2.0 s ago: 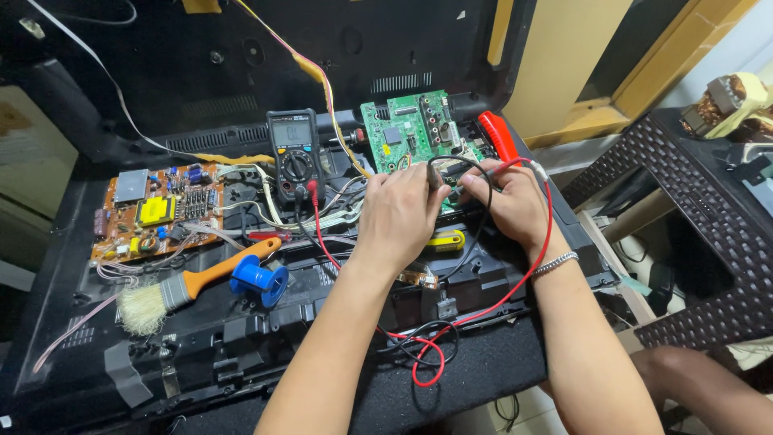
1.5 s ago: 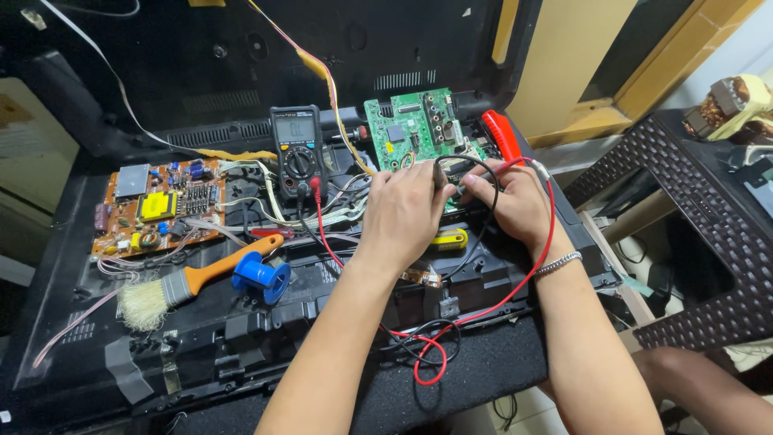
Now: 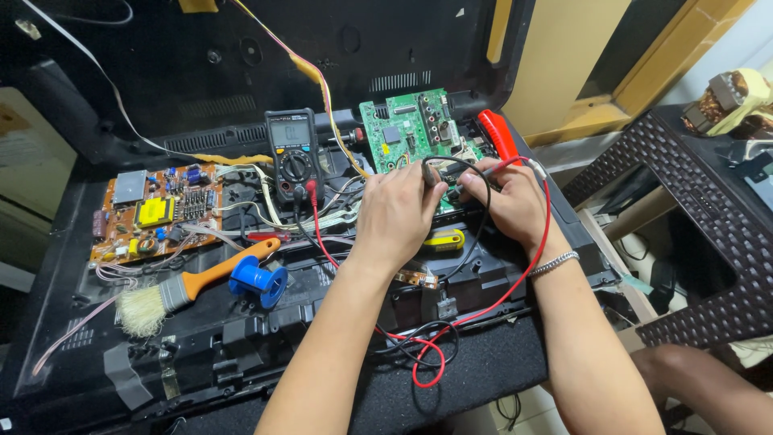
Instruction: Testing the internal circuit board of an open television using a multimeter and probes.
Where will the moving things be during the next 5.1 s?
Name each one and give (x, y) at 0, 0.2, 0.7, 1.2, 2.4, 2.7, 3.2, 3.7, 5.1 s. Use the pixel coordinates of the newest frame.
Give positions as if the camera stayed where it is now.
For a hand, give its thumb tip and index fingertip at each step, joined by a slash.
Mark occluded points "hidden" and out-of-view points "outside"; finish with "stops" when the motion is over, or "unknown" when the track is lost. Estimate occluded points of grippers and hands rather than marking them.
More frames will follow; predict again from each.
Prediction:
red multimeter probe: (488, 172) (489, 171) (493, 169) (486, 173) (485, 177) (483, 178) (475, 181) (487, 182) (481, 195)
right hand: (463, 179)/(461, 185) (461, 180)/(460, 186) (462, 179)/(460, 185) (461, 181)/(458, 180) (458, 183)/(454, 181) (455, 187)/(453, 180) stops

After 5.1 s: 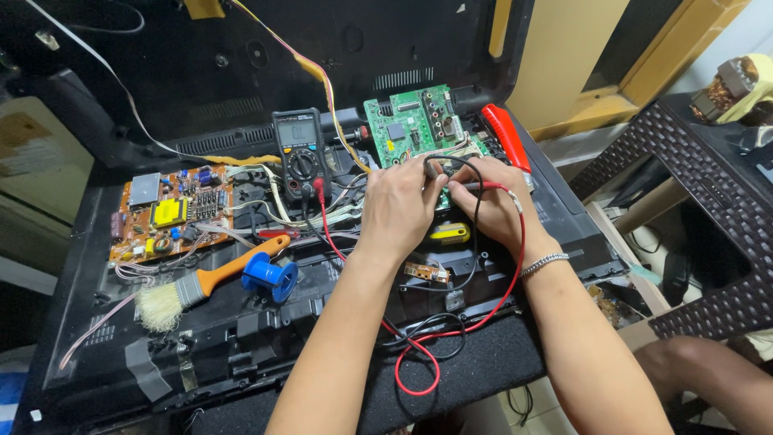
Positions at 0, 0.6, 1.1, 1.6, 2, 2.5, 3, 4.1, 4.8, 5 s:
red multimeter probe: (481, 186) (484, 182) (483, 183) (484, 182) (483, 181) (485, 179) (486, 181) (486, 179) stops

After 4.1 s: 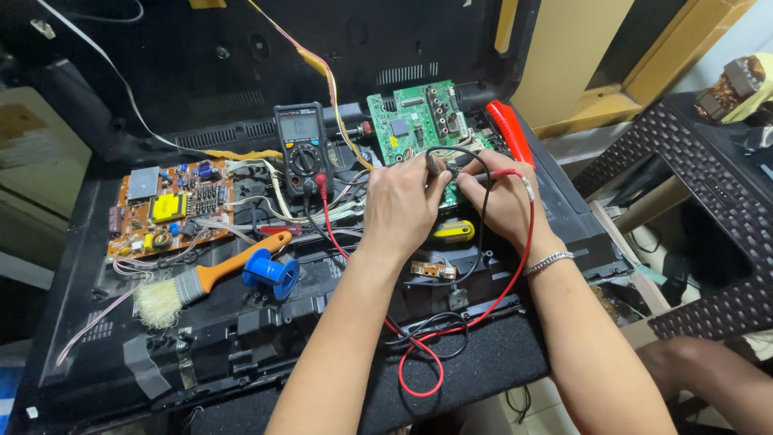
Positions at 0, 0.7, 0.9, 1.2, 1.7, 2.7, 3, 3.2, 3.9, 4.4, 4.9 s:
red multimeter probe: (490, 175) (496, 170) (495, 171) (493, 173) (505, 166) (490, 171) stops
right hand: (462, 179)/(464, 179) (466, 175)/(469, 178) (466, 177)/(469, 179) (464, 177)/(468, 178) (472, 164)/(474, 165) (461, 169)/(471, 175) (460, 170)/(470, 176) (455, 173)/(461, 175) (455, 169)/(467, 174) stops

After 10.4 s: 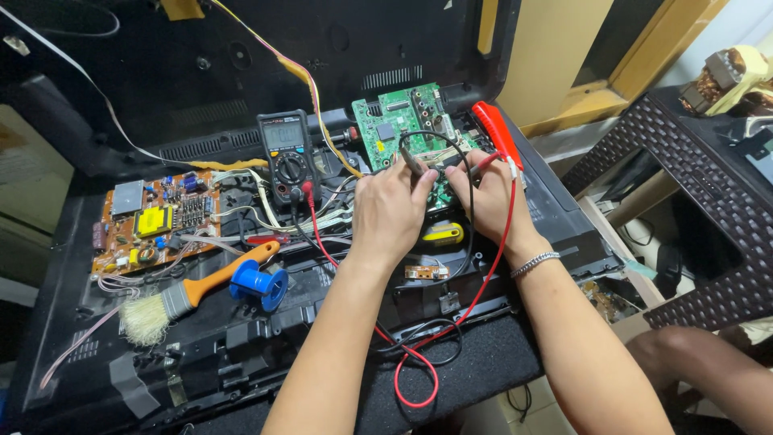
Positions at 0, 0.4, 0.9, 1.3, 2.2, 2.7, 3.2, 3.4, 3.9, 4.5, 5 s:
black multimeter probe: (412, 163) (411, 163) (404, 156) (391, 149) (385, 150) (389, 151) (402, 155) (406, 155) (409, 183) outside (37, 277)
red multimeter probe: (483, 163) (482, 164) (480, 165) (481, 165) (472, 177) (468, 177) (468, 179) (465, 180) (503, 180) (467, 155) (467, 153)
left hand: (434, 170)/(424, 179) (434, 170)/(424, 180) (427, 158)/(421, 175) (416, 154)/(407, 166) (410, 157)/(400, 179) (414, 159)/(406, 183) (424, 165)/(410, 182) (428, 167)/(409, 180) (423, 183)/(409, 194) (44, 272)/(62, 259) (59, 255)/(63, 251)
right hand: (449, 170)/(458, 183) (450, 172)/(458, 183) (448, 172)/(455, 185) (449, 167)/(452, 180) (436, 182)/(442, 191) (434, 184)/(440, 194) (435, 188)/(437, 195) (436, 189)/(436, 193) (474, 173)/(470, 178) (451, 158)/(446, 149) (446, 153)/(441, 153)

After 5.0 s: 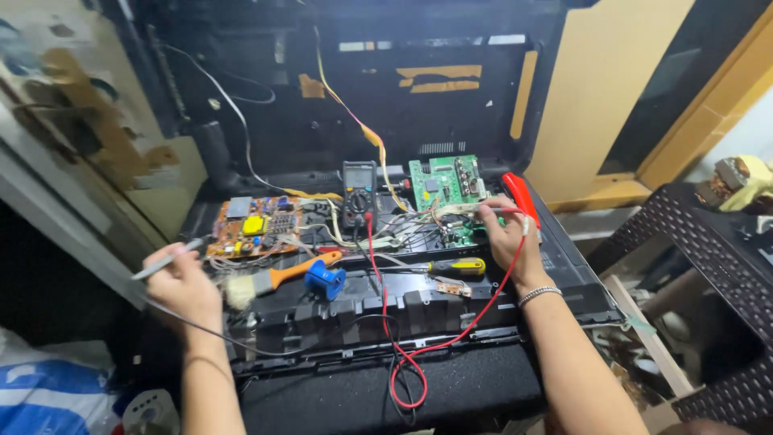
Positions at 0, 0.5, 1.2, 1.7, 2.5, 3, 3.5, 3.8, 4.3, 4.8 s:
black multimeter probe: (164, 261) (176, 258) (151, 258) (157, 259) (173, 251) (179, 246) (179, 255) (180, 255) (179, 256) (173, 256)
red multimeter probe: (500, 210) (485, 216) (482, 192) (482, 197) (484, 199) (486, 202) (482, 210) (485, 209) (486, 209) (393, 195)
left hand: (182, 247)/(185, 246) (193, 252)/(197, 253) (166, 252)/(179, 263) (172, 252)/(181, 260) (186, 249)/(191, 249) (195, 247)/(203, 255) (196, 250)/(193, 248) (198, 250)/(195, 249) (195, 251)/(192, 250) (189, 247)/(186, 245)
right hand: (483, 208)/(478, 208) (466, 220)/(466, 215) (467, 199)/(471, 204) (466, 202)/(470, 203) (467, 204)/(471, 206) (465, 211)/(472, 215) (463, 214)/(463, 216) (465, 213)/(465, 215) (464, 214)/(464, 216) (388, 196)/(375, 185)

